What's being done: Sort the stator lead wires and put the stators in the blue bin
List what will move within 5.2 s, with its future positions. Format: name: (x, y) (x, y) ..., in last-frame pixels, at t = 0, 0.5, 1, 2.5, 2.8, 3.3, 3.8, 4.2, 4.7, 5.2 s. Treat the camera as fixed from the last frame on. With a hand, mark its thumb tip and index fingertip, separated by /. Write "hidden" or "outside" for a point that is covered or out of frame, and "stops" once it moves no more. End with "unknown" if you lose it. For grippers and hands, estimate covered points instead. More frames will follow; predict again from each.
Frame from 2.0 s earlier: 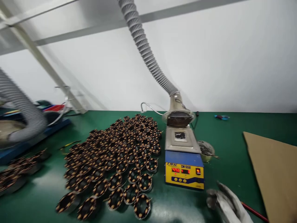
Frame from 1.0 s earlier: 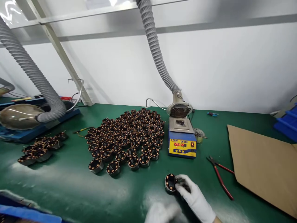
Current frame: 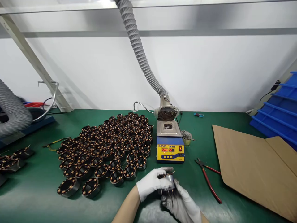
copper-wound metal stator: (167, 184) (169, 181) (171, 185) (174, 185) (175, 182) (170, 188) stops
left hand: (174, 186)/(173, 182) (174, 189)/(173, 172) (163, 174)/(164, 168) (159, 165)/(159, 162) (176, 195)/(174, 172) (166, 171)/(165, 168) (171, 176)/(171, 169) (159, 165)/(159, 161) (160, 167)/(160, 167) (167, 174)/(164, 172)
right hand: (175, 182)/(167, 183) (174, 180)/(167, 177) (175, 179)/(164, 179) (177, 177)/(166, 177) (178, 175)/(168, 175) (173, 182)/(164, 183) (163, 196)/(168, 185) (161, 196)/(166, 186) (162, 195)/(165, 185) (163, 193)/(166, 183)

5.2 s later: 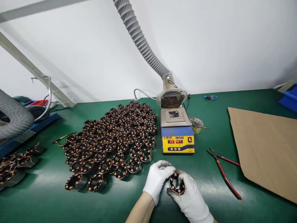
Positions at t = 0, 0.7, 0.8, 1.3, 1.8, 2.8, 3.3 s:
left hand: (175, 169)/(171, 167) (178, 171)/(175, 165) (174, 166)/(172, 163) (174, 169)/(170, 166) (174, 175)/(170, 163) (164, 163)/(168, 163) (160, 161)/(159, 157)
right hand: (171, 186)/(173, 177) (170, 187)/(174, 180) (171, 188)/(174, 182) (171, 188)/(173, 178) (171, 188)/(173, 178) (172, 188)/(175, 173) (173, 188)/(175, 171)

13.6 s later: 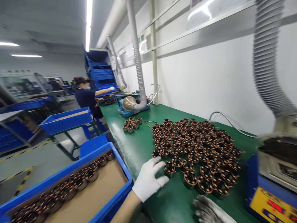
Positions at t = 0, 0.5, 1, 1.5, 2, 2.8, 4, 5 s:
copper-wound metal stator: (169, 169) outside outside outside outside outside outside outside
left hand: (164, 175)/(162, 162) outside outside (257, 202)/(258, 215) (234, 184)/(233, 184) (254, 198)/(256, 206) (254, 197)/(247, 193) outside

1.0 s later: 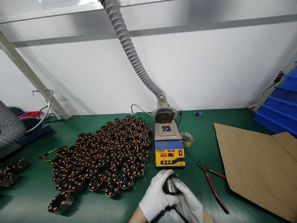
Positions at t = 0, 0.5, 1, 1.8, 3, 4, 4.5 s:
copper-wound metal stator: (170, 185) (170, 188) (171, 187) (166, 189) (169, 192) (164, 193) (164, 193)
left hand: (175, 202)/(172, 172) (154, 167)/(158, 173) (146, 163)/(148, 162) (152, 166)/(157, 169) (149, 168)/(151, 165) (161, 180)/(162, 176) (162, 176)/(160, 171)
right hand: (174, 180)/(169, 176) (172, 182)/(163, 181) (174, 179)/(165, 178) (169, 184)/(161, 185) (172, 182)/(162, 189) (158, 201)/(162, 193) (158, 201)/(161, 191)

